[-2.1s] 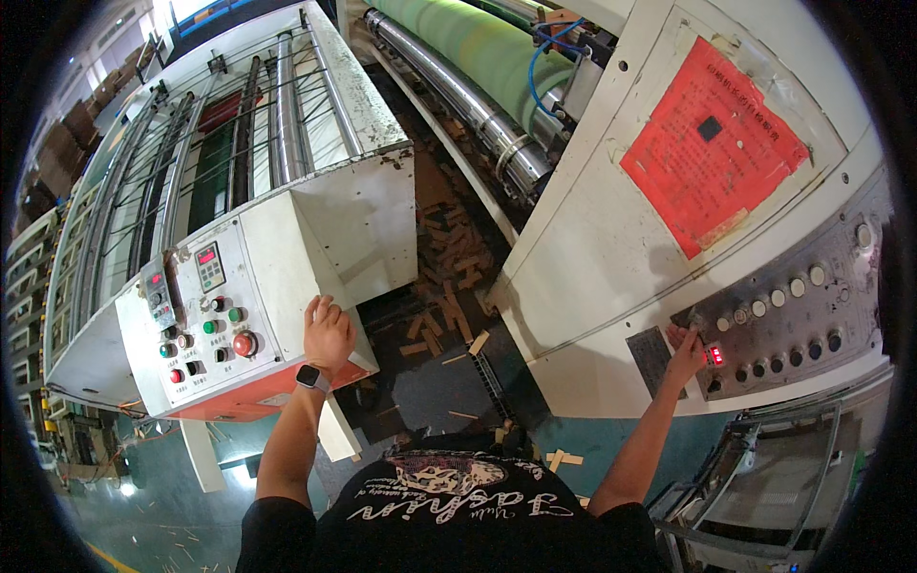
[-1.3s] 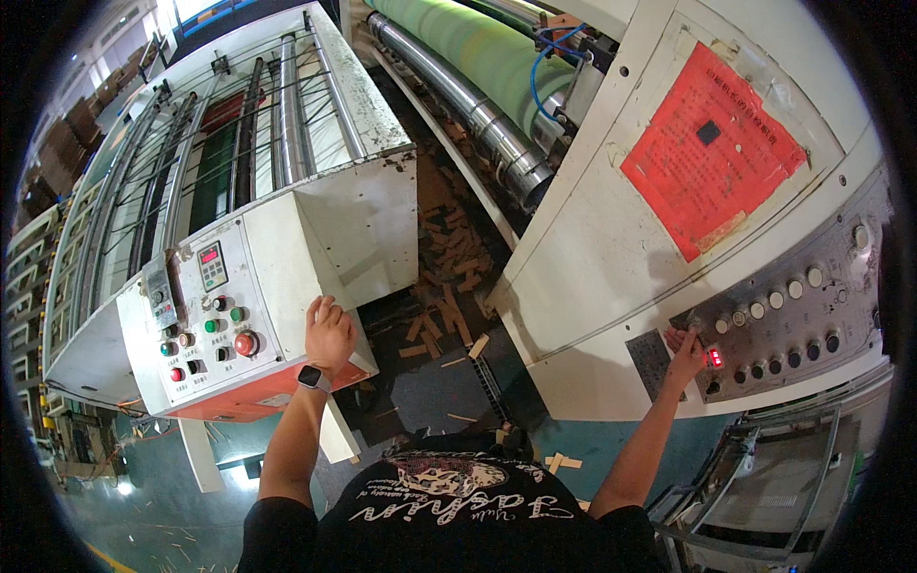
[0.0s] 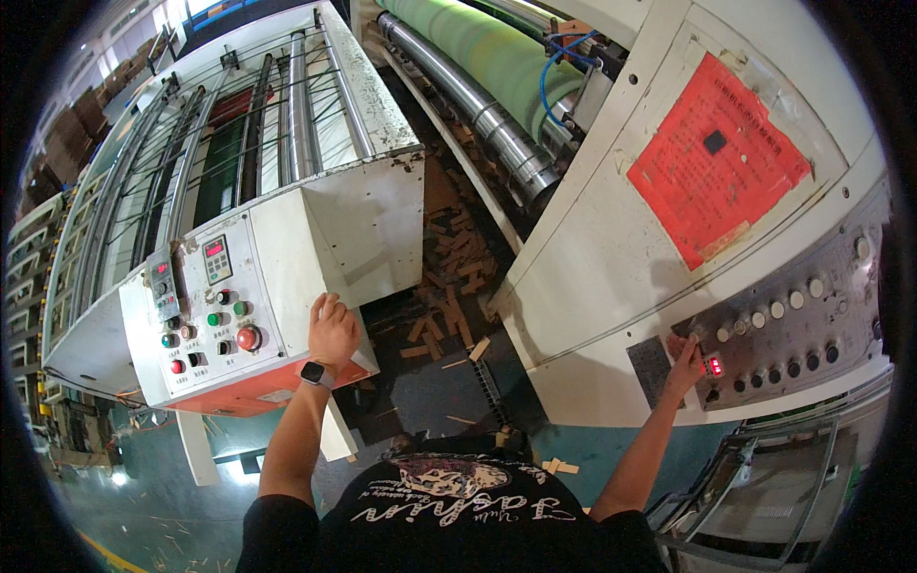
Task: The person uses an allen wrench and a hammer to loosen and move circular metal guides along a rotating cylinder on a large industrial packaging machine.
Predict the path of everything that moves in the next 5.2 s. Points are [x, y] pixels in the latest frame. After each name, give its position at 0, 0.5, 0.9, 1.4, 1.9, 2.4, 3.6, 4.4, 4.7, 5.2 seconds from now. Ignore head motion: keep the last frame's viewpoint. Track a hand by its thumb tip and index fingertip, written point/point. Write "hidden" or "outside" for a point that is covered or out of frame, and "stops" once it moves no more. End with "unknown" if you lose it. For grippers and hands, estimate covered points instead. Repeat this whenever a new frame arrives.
left hand: [354, 319]/[350, 318] [353, 319]/[350, 319] [352, 319]/[350, 317] [354, 319]/[350, 317] [353, 320]/[350, 316] [354, 319]/[350, 317] [357, 319]/[353, 315] [334, 536]/[332, 537] outside outside
right hand: [693, 339]/[682, 339] [693, 338]/[678, 339] [692, 338]/[680, 339] [692, 338]/[680, 339] [693, 337]/[679, 336] [693, 340]/[681, 338] [693, 337]/[682, 335] [398, 429]/[403, 432] [370, 477]/[379, 483] [220, 470]/[226, 474]

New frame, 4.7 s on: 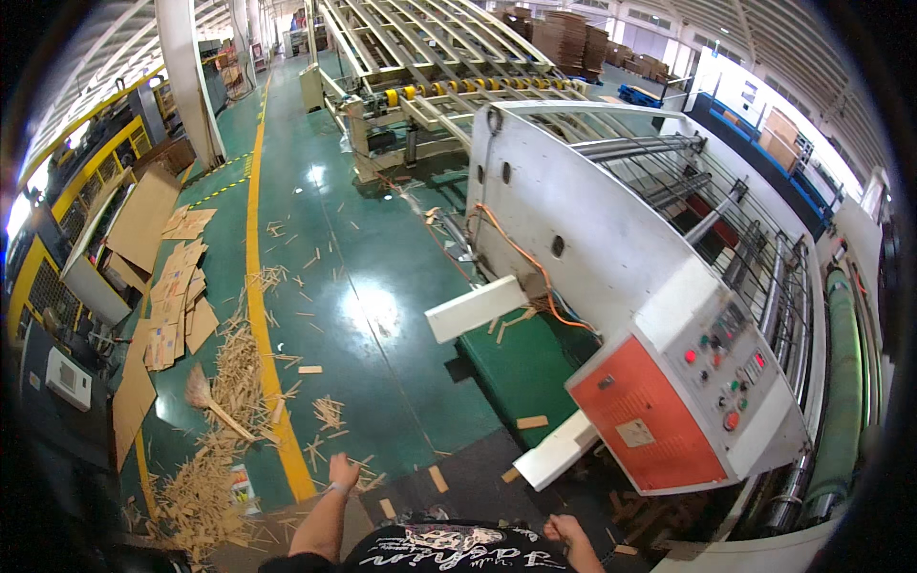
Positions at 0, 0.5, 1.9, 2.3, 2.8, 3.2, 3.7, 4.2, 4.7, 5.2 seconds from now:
left hand: [357, 463]/[345, 457] [318, 374]/[317, 384] [249, 192]/[248, 195] [270, 112]/[270, 114] [254, 144]/[253, 146] [267, 119]/[268, 121] [253, 116]/[251, 120] [266, 89]/[265, 90] [288, 73]/[290, 74] [293, 70]/[295, 68]
right hand: [548, 518]/[545, 526] [478, 357]/[478, 366] [321, 107]/[324, 105] [329, 116]/[331, 116] [323, 117]/[323, 120] [306, 107]/[307, 110] [302, 95]/[302, 96] [291, 88]/[291, 90] [293, 78]/[292, 80] [289, 80]/[288, 82]

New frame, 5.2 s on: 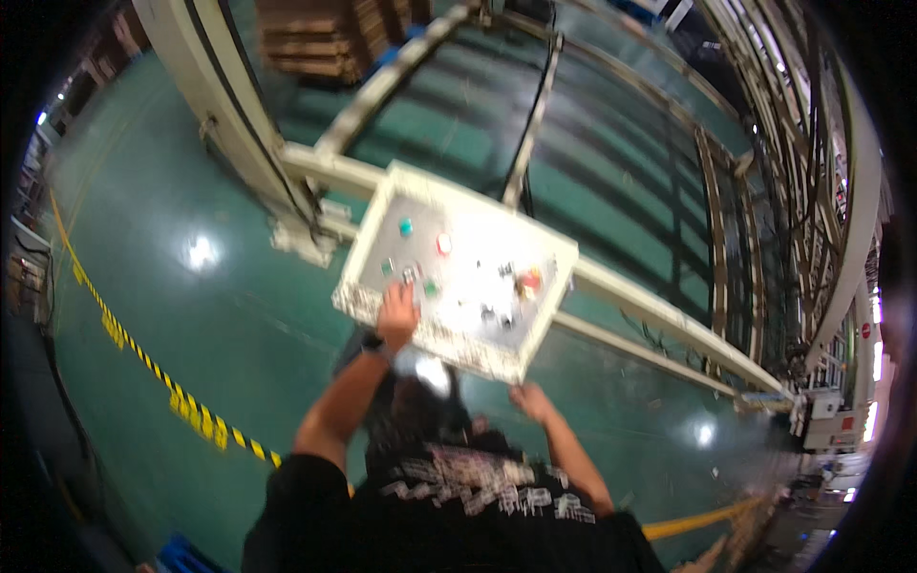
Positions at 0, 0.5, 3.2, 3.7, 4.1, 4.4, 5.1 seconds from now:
left hand: [420, 306]/[413, 284] [411, 274]/[404, 273] [739, 469]/[737, 466] [766, 481]/[764, 478] [771, 463]/[769, 462] [772, 452]/[771, 450] [801, 443]/[800, 443]
right hand: [510, 390]/[512, 398] [529, 481]/[523, 481] [743, 522]/[741, 523] [750, 516]/[748, 516] [765, 501]/[763, 501] [782, 483]/[781, 483] [788, 475]/[787, 474]

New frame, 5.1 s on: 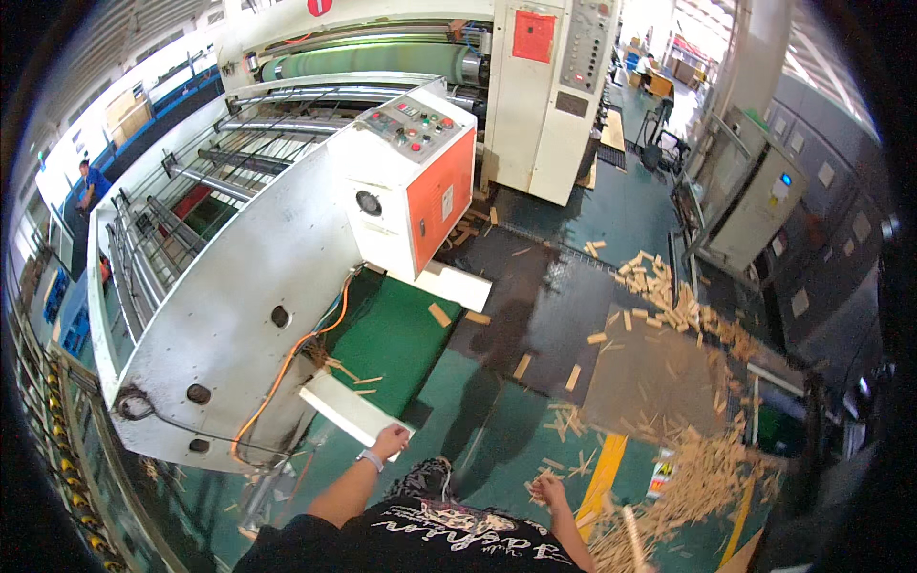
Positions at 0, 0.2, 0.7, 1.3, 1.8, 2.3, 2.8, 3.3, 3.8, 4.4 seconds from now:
left hand: [408, 432]/[408, 435] [428, 319]/[425, 317] [429, 142]/[426, 140] [419, 149]/[414, 148] [426, 147]/[421, 150] [460, 161]/[455, 177] [461, 154]/[459, 169] [466, 138]/[464, 150] stops
right hand: [545, 479]/[541, 482] [558, 399]/[554, 402] [601, 346]/[598, 353] [609, 204]/[607, 208] [517, 148]/[516, 152] [442, 111]/[438, 107] [443, 113]/[440, 111] [438, 76]/[433, 75] [441, 77]/[427, 81] [439, 77]/[429, 82]

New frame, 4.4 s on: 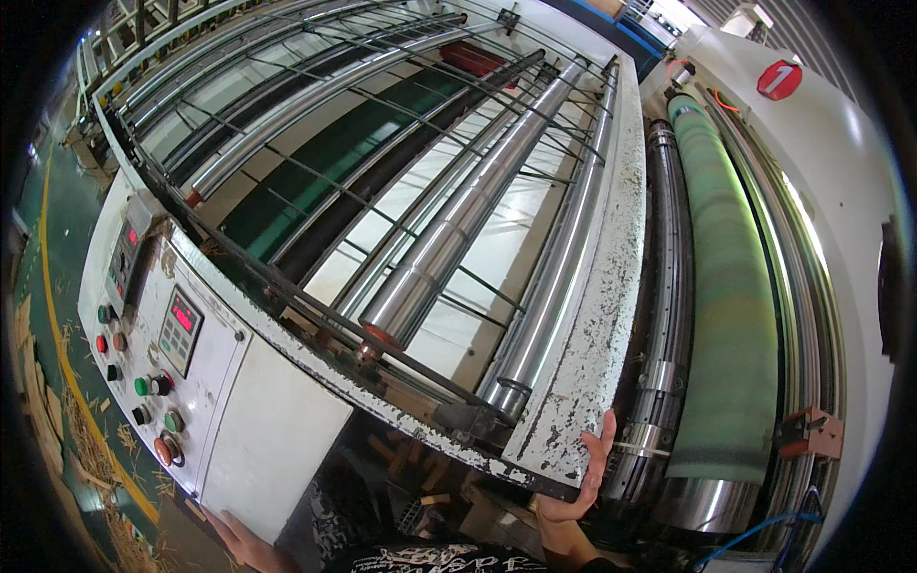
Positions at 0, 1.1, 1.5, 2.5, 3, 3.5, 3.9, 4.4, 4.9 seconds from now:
white roller conveyor unit with control panel: [358, 236] [358, 236] [362, 245] [367, 227] [366, 208] [447, 211] [274, 143] stops
left hand: [234, 520]/[215, 501] [223, 517]/[202, 498] [237, 520]/[207, 503] [210, 498]/[187, 483] [198, 492]/[183, 472] [608, 457]/[623, 434] [691, 369]/[693, 359] [682, 295]/[681, 290] [755, 184]/[758, 179]
right hand: [597, 473]/[582, 434] [597, 474]/[592, 427] [591, 474]/[580, 432] [566, 463]/[548, 428] [548, 455]/[538, 429] [625, 475]/[626, 444] [722, 405]/[731, 371] [689, 297]/[695, 286] [649, 335]/[645, 336]

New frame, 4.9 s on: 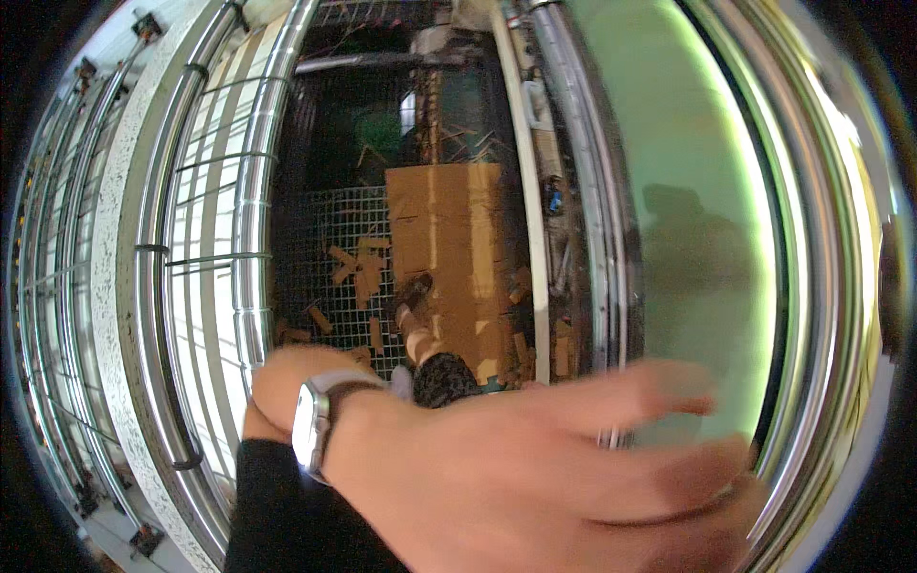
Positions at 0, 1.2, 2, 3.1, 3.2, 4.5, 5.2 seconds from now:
translucent plastic tool container: hidden [538, 94] [543, 114] [545, 115] [544, 111] [530, 105] [552, 133]
metal allen wrench: hidden hidden [549, 130] [542, 130] [539, 119] [534, 272] [535, 194]
left hand: outside [527, 167]/[538, 162] [528, 153]/[536, 141] [529, 148]/[533, 140] [529, 147]/[533, 139] [511, 124]/[517, 117] [533, 146]/[539, 141]
right hand: [522, 389]/[520, 382] [532, 156]/[541, 151] [546, 136]/[551, 138] [538, 134]/[542, 135] [530, 124]/[534, 125] [522, 263]/[521, 267] [535, 192]/[537, 196]

